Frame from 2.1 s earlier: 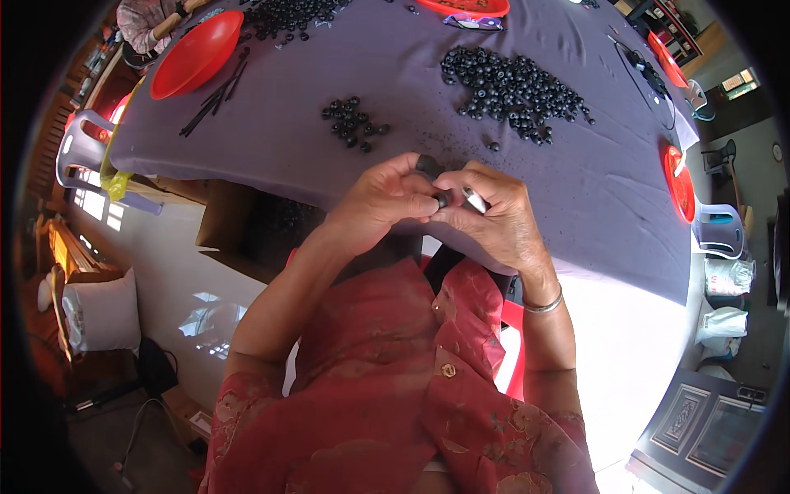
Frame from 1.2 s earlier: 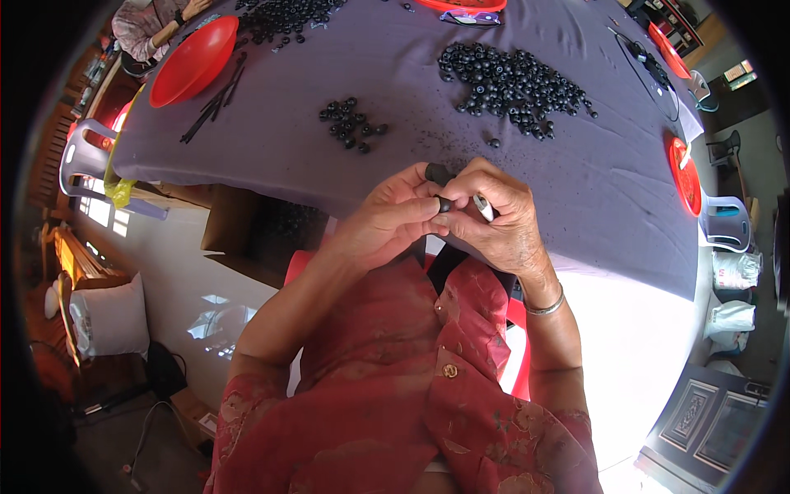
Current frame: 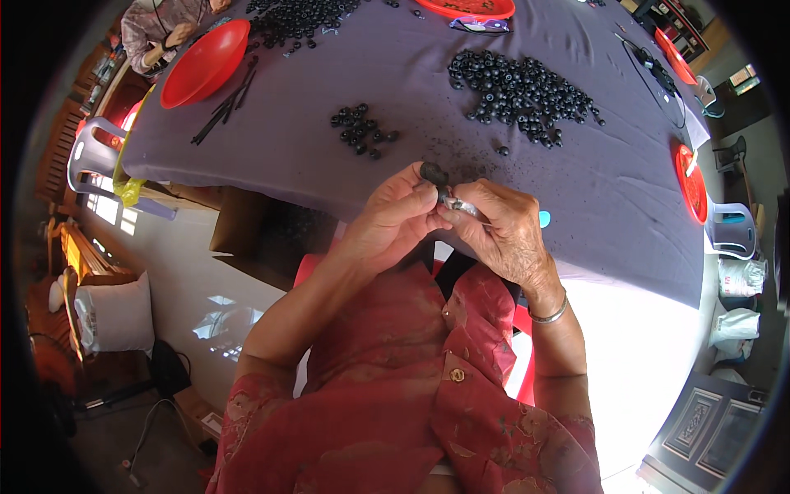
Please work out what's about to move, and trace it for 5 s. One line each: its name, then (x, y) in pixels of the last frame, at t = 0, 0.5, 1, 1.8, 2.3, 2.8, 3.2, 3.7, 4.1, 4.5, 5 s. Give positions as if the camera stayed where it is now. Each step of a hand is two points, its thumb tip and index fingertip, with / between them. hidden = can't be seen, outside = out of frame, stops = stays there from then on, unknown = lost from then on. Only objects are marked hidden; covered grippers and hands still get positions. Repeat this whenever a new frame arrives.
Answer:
small silver craft knife with blue end: (469, 210) (502, 176) (482, 204) (527, 155) (484, 196) (493, 218) (495, 212) (491, 197) (484, 209) (518, 136) (492, 116)
black bead: (443, 195) (445, 205) (445, 213) hidden hidden hidden hidden hidden hidden hidden hidden
black bead: (504, 151) (504, 151) (504, 151) (503, 151) (457, 194) (458, 209) (456, 210) (459, 216) (457, 205) hidden hidden
left hand: (432, 187)/(436, 178) (449, 210)/(450, 194) (441, 204)/(454, 196) (375, 153)/(360, 139) (447, 194)/(445, 178) (446, 198)/(454, 184) (447, 201)/(455, 192) (448, 205)/(458, 197) (443, 198)/(447, 187) (397, 169)/(388, 159) (390, 147)/(379, 140)
right hand: (446, 217)/(456, 201) (486, 182)/(484, 172) (447, 213)/(448, 210) (520, 158)/(524, 141) (468, 201)/(463, 186) (452, 225)/(453, 201) (456, 215)/(453, 210) (463, 196)/(455, 205) (448, 216)/(450, 202) (500, 140)/(508, 142) (476, 127)/(495, 125)

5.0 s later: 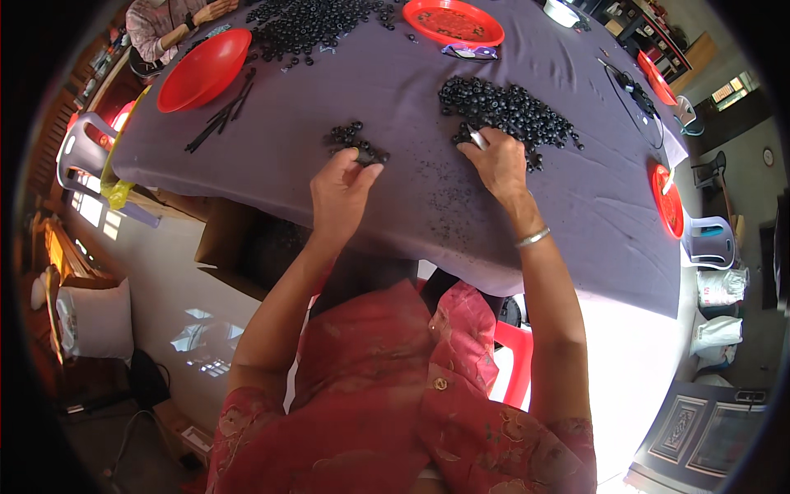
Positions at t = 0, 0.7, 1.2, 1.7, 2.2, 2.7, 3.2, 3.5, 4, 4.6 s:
small silver craft knife with blue end: (478, 140) (483, 245) (484, 244) (490, 235) (496, 223) (463, 240) (464, 240) (493, 213) (471, 213) (459, 130)
left hand: (381, 167)/(371, 160) (437, 226)/(446, 206) (443, 233)/(446, 219) (441, 227)/(439, 210) (441, 226)/(444, 213) (432, 217)/(435, 209) (432, 225)/(436, 219) (437, 224)/(439, 224) (431, 219)/(435, 206) (365, 162)/(348, 153)
right hand: (462, 151)/(480, 149) (439, 254)/(450, 231) (441, 254)/(452, 236) (453, 236)/(453, 228) (469, 218)/(466, 217) (450, 242)/(452, 228) (449, 241)/(449, 228) (487, 213)/(477, 205) (446, 211)/(448, 216) (450, 139)/(465, 137)

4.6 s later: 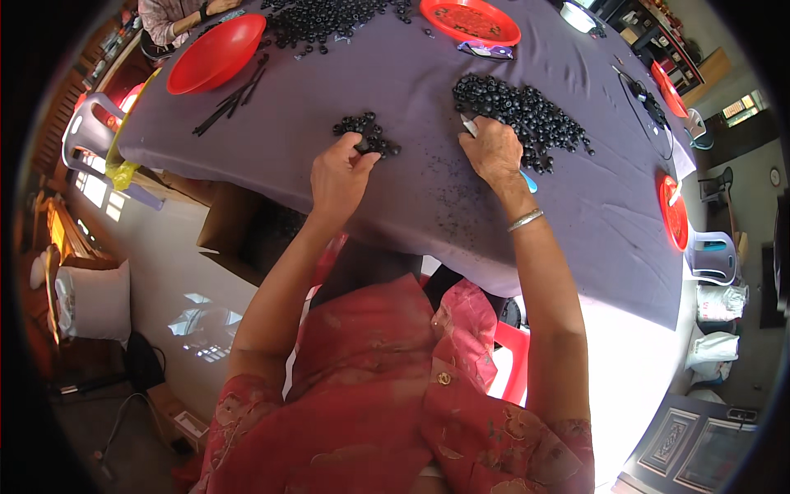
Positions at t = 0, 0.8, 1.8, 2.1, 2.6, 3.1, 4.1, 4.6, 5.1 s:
small silver craft knife with blue end: (470, 127) (492, 232) (464, 229) (459, 222) (482, 215) (486, 186) (493, 210) (493, 229) (495, 220)
black bead: hidden (455, 228) (444, 213) (443, 211) (446, 222) (436, 219) hidden hidden hidden
black bead: hidden hidden hidden hidden hidden hidden (458, 208) (457, 224) (453, 230)
left hand: (375, 154)/(359, 144) (447, 220)/(453, 207) (434, 209)/(436, 199) (433, 209)/(433, 202) (441, 214)/(438, 213) (430, 206)/(426, 198) (441, 192)/(444, 188) (448, 215)/(454, 208) (447, 222)/(453, 213)
right hand: (461, 137)/(476, 135) (448, 240)/(455, 221) (455, 231)/(454, 224) (454, 226)/(453, 219) (470, 211)/(468, 209) (469, 188)/(476, 195) (459, 219)/(462, 201) (449, 235)/(460, 218) (461, 225)/(459, 229)

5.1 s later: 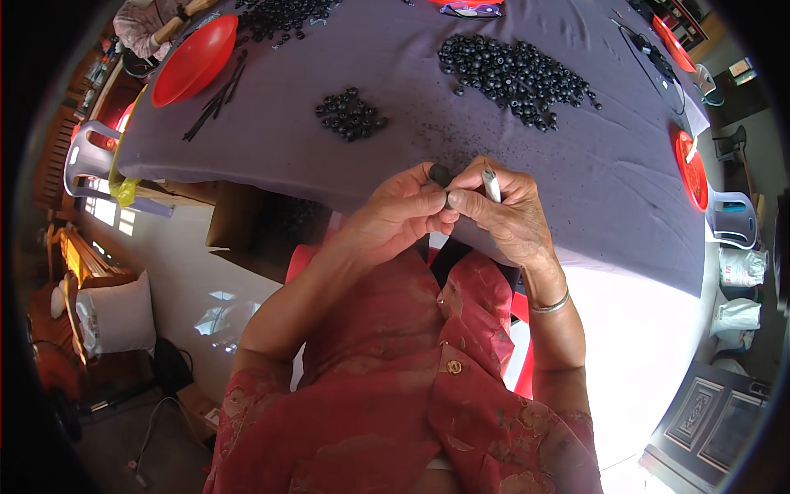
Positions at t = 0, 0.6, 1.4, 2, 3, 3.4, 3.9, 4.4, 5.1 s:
small silver craft knife with blue end: (491, 185) (516, 144) (467, 180) (493, 197) (461, 206) (504, 162) (486, 189) (496, 87) (482, 181)
black bead: (458, 90) (458, 90) (442, 183) (451, 206) (437, 192) (443, 207) (447, 214) hidden hidden
left hand: (440, 192)/(447, 182) (383, 154)/(373, 142) (432, 174)/(434, 169) (441, 196)/(442, 188) (427, 184)/(430, 167) (436, 203)/(438, 169) (440, 209)/(443, 177) (374, 134)/(359, 123) (443, 178)/(443, 169)
right hand: (453, 194)/(453, 198) (490, 150)/(500, 158) (447, 188)/(446, 172) (446, 216)/(453, 206) (449, 210)/(451, 198) (496, 166)/(492, 163) (459, 184)/(464, 186) (485, 98)/(501, 95) (459, 189)/(459, 174)

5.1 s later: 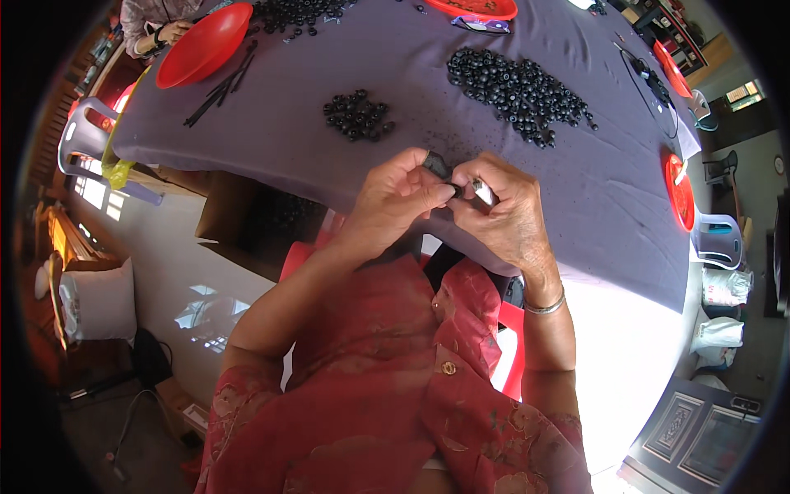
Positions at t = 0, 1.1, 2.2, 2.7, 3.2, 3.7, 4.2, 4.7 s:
small silver craft knife with blue end: (483, 191) (494, 193) (457, 177) (472, 208) (492, 123) (480, 95) (467, 208) (487, 212)
black bead: (456, 190) (446, 199) (440, 204) (446, 201) hidden hidden hidden hidden
left hand: (445, 186)/(446, 177) (437, 189)/(447, 177) (438, 208)/(444, 182) (437, 196)/(439, 177) (386, 157)/(376, 148) (383, 143)/(368, 133) (449, 198)/(442, 184) (444, 199)/(447, 192)
right hand: (459, 198)/(461, 183) (459, 198)/(455, 190) (462, 177)/(464, 175) (442, 207)/(446, 197) (478, 129)/(489, 131) (472, 110)/(481, 102) (450, 208)/(451, 194) (446, 215)/(455, 199)

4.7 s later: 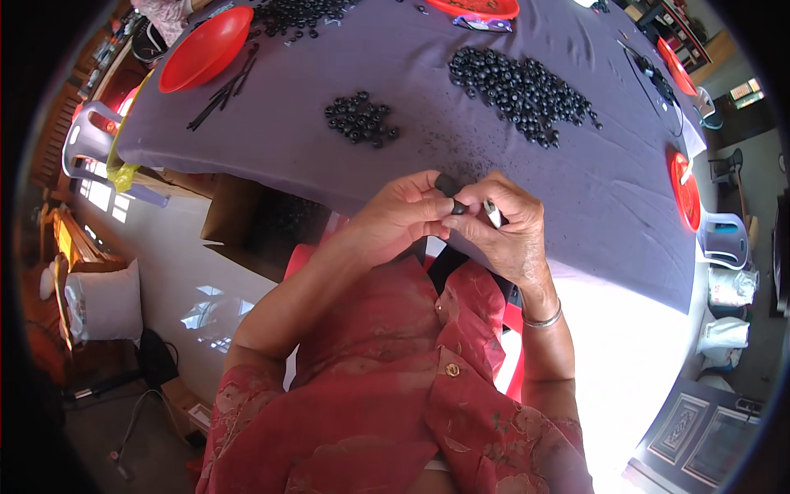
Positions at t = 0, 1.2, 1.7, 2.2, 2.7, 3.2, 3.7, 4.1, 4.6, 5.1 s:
small silver craft knife with blue end: (492, 214) (493, 215) (501, 198) (474, 228) (463, 216) (495, 206) (481, 158) (473, 83) (498, 186) (492, 205)
black bead: (458, 207) (454, 216) (458, 221) (451, 209) (446, 206) (457, 221) (427, 194) (405, 175) (380, 153) (380, 153)
black bead: hidden hidden hidden hidden hidden hidden hidden hidden (453, 182) (452, 204)
left hand: (449, 201)/(452, 194) (448, 208)/(451, 194) (451, 215)/(457, 190) (444, 205)/(446, 172) (438, 207)/(442, 175) (448, 217)/(455, 181) (428, 187)/(425, 161) (386, 143)/(373, 131) (436, 175)/(446, 163) (444, 197)/(449, 179)
right hand: (451, 217)/(460, 201) (448, 226)/(455, 215) (471, 202)/(462, 206) (466, 230)/(468, 214) (457, 223)/(457, 214) (476, 207)/(473, 200) (466, 164)/(475, 169) (467, 93)/(481, 90) (453, 193)/(453, 174) (445, 216)/(453, 198)

